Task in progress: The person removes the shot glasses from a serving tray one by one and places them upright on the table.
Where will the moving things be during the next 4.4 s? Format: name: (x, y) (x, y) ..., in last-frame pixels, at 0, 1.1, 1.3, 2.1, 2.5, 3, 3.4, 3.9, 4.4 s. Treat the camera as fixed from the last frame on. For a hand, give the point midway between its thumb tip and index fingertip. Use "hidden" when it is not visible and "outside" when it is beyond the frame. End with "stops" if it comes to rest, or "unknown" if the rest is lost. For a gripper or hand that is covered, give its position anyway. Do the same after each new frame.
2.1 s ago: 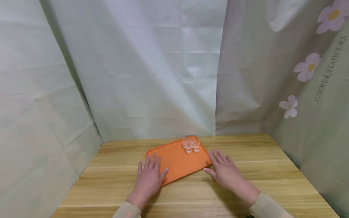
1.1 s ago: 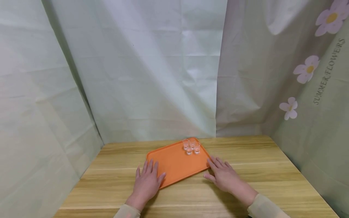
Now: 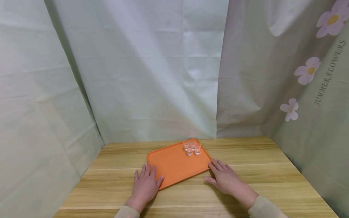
orange serving tray: (179, 163) (183, 164) (184, 165) (186, 165) stops
right hand: (201, 172) (205, 180) (206, 182) (207, 189) (207, 191) (208, 181) (210, 165) (208, 157) (205, 155)

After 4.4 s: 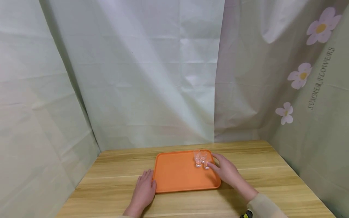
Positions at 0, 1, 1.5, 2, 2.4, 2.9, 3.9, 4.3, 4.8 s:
clear shot glass: (207, 165) (207, 165) (206, 165) (207, 164) (213, 161) (221, 160) stops
right hand: (204, 160) (201, 163) (201, 164) (201, 164) (207, 159) (216, 157) (216, 159) (216, 158) (212, 153)

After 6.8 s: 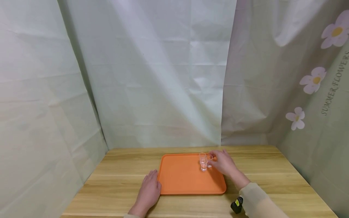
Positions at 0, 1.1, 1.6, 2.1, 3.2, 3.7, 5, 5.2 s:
clear shot glass: (210, 160) (222, 157) (229, 156) (237, 156) (238, 164) (237, 164) hidden hidden
right hand: (203, 159) (215, 154) (223, 154) (231, 153) (232, 160) (231, 161) (220, 154) (213, 156)

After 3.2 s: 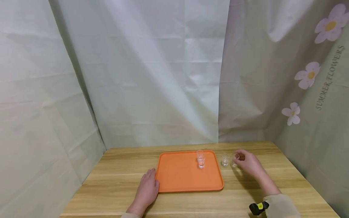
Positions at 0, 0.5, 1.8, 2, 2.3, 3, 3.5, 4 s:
right hand: (229, 157) (228, 158) (217, 151) (210, 153) (201, 156) (196, 161) stops

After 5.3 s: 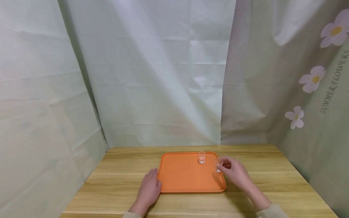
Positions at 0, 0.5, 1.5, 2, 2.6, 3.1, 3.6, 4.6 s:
clear shot glass: (219, 167) (228, 170) stops
right hand: (212, 166) (222, 168) (224, 171) (225, 171) (224, 171) (222, 162) (205, 159) (196, 154)

